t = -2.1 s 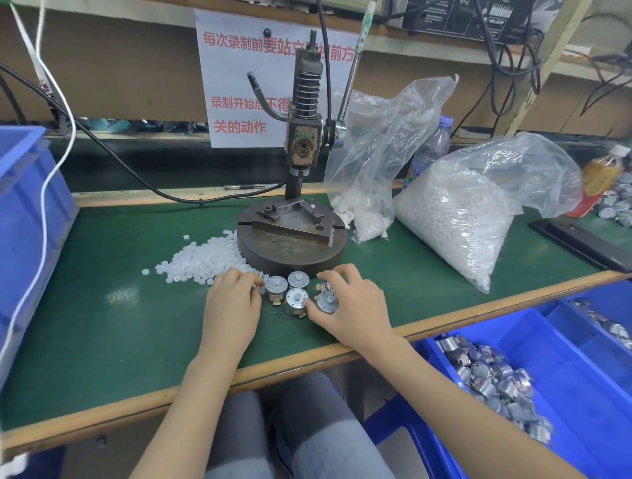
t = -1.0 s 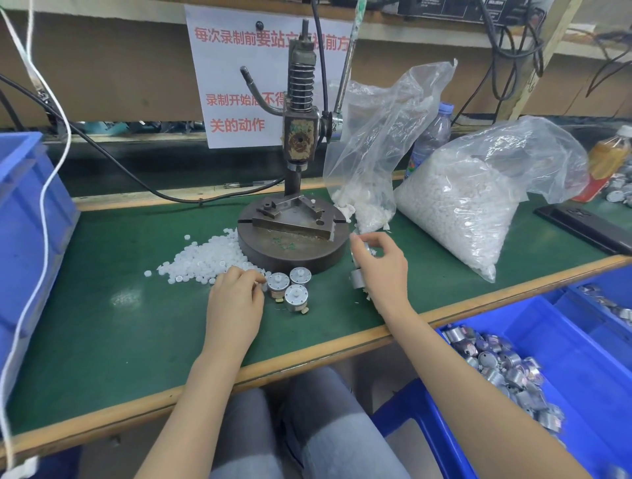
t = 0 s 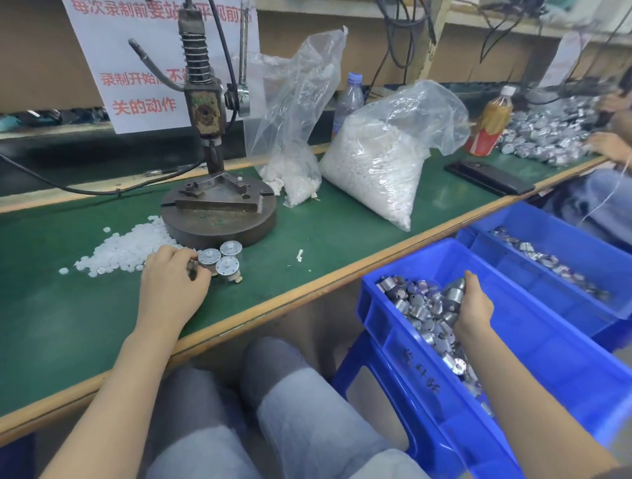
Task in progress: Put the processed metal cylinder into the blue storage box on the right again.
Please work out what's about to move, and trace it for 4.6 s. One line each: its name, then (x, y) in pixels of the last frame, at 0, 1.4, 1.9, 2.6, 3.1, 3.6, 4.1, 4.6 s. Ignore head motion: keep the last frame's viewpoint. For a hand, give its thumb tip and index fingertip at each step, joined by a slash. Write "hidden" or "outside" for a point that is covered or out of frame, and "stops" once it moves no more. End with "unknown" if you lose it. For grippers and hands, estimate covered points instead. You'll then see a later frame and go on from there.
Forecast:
bunch of silver metal cylinders: (222, 259) (222, 259) (216, 262) (213, 269) (217, 259) (232, 240) (353, 235) (431, 272)
right hand: (463, 274)/(461, 290) (348, 238)/(355, 214) (205, 273)/(210, 238) (199, 279)/(210, 256) (201, 267)/(215, 246) (210, 243)/(228, 230) (351, 207)/(350, 213) (422, 257)/(432, 266)

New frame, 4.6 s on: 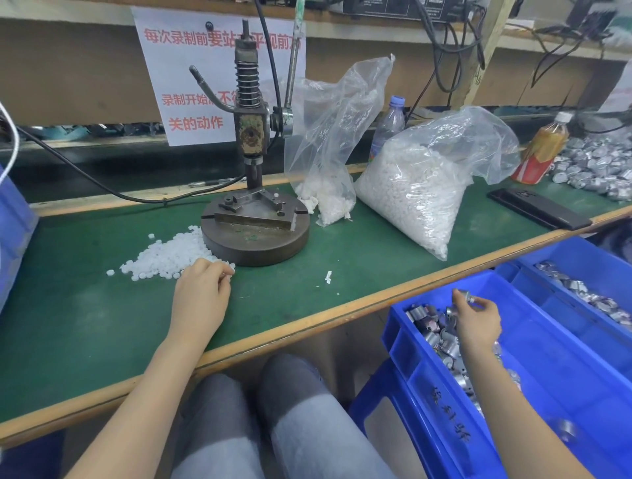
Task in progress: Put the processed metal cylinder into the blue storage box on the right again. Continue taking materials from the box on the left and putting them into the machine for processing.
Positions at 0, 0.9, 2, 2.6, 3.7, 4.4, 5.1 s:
left hand: (220, 277)/(228, 272) (222, 274)/(229, 272) outside outside outside outside outside
right hand: (457, 288)/(467, 299) (411, 292)/(406, 275) (165, 287)/(152, 269) (165, 275)/(151, 257) (172, 276)/(159, 255) stops

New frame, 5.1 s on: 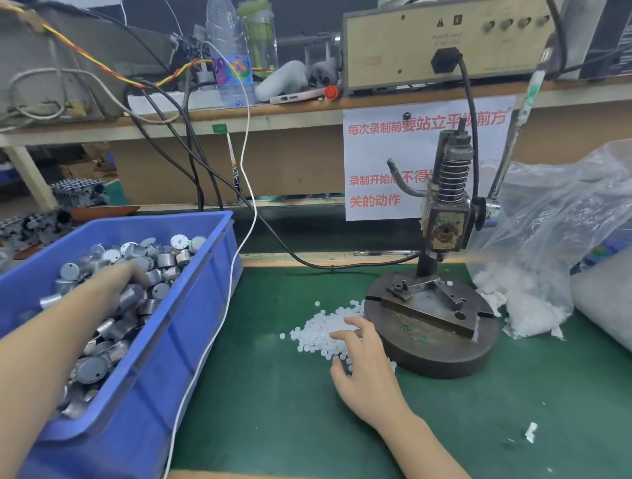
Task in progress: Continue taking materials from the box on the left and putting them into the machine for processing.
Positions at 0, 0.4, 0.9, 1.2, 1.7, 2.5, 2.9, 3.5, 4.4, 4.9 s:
handful of silver metal cylinders: (132, 291) (210, 235) (295, 292) (310, 301) (302, 306) stops
silver metal cylinder: hidden hidden hidden (273, 342) (236, 412) (275, 334) (270, 347) stops
pair of silver metal cylinders: hidden hidden hidden hidden hidden hidden hidden hidden (164, 280) (178, 259)
left hand: (144, 285)/(138, 282) (223, 225)/(218, 209) (300, 297)/(302, 300) (297, 308)/(304, 298) (229, 245)/(236, 244) (170, 319)/(149, 281) (162, 313)/(158, 314) (168, 315)/(170, 310) (188, 266)/(187, 273) (193, 237)/(193, 243)
right hand: (332, 355)/(327, 332) (334, 356)/(327, 334) (333, 354)/(325, 336) (340, 348)/(330, 335) (274, 415)/(264, 379) (262, 374)/(263, 334) (267, 378)/(267, 347) (268, 356)/(268, 333) (268, 348)/(266, 327) (268, 351)/(266, 329)

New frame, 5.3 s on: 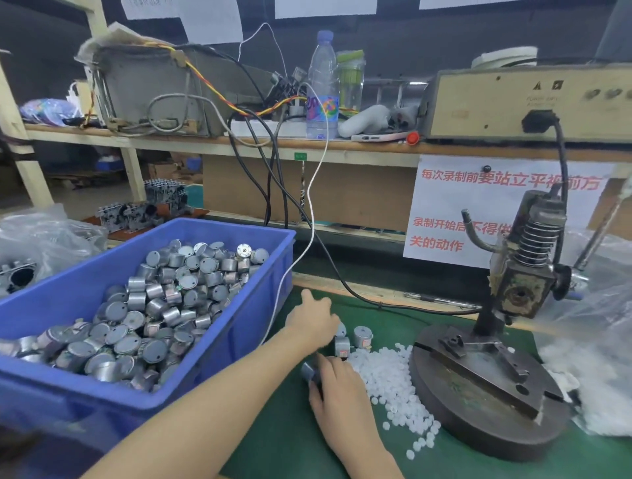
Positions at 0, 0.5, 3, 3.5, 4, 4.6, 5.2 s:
silver metal cylinder: hidden hidden hidden hidden (226, 269) (287, 347) (293, 345)
left hand: (331, 312)/(322, 313) (317, 264)/(314, 266) unknown
right hand: (307, 390)/(309, 367) (310, 372)/(309, 350) (313, 370)/(313, 347) (314, 371)/(314, 347) (314, 370)/(313, 347) (319, 377)/(311, 360) (320, 391)/(315, 368)

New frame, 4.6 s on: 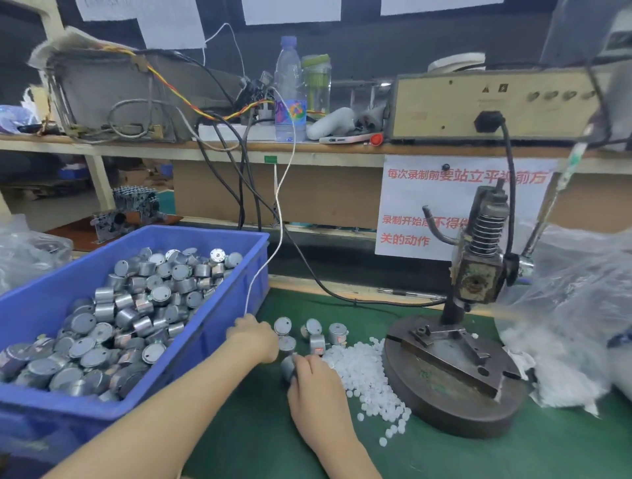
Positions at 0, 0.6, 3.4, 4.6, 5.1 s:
handful of silver metal cylinders: hidden hidden (225, 264) (313, 316) (303, 319)
left hand: (255, 343)/(257, 327) (256, 254)/(257, 262) (226, 273)/(223, 261) (326, 316)/(309, 314) (303, 307)/(301, 293)
right hand: (295, 376)/(287, 359) (297, 390)/(292, 367) (295, 376)/(294, 350) (282, 420)/(288, 382) (283, 416)/(285, 383)

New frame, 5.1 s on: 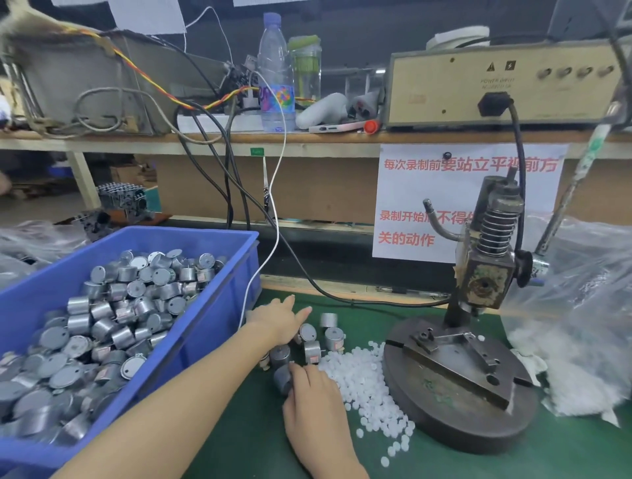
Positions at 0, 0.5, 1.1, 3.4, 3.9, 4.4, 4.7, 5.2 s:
handful of silver metal cylinders: (296, 323) (280, 319) (280, 319) (280, 319) (280, 319) (280, 319) (280, 319) hidden
handful of silver metal cylinders: hidden hidden hidden hidden hidden (218, 266) (221, 208) (317, 304)
left hand: (296, 311)/(294, 295) (300, 282)/(298, 286) (211, 292)/(199, 258) unknown
right hand: (275, 433)/(277, 397) (292, 383)/(287, 350) (277, 426)/(282, 389) (284, 416)/(287, 379) (281, 417)/(285, 381) (281, 419)/(284, 386) (286, 410)/(287, 379) (286, 418)/(287, 387)

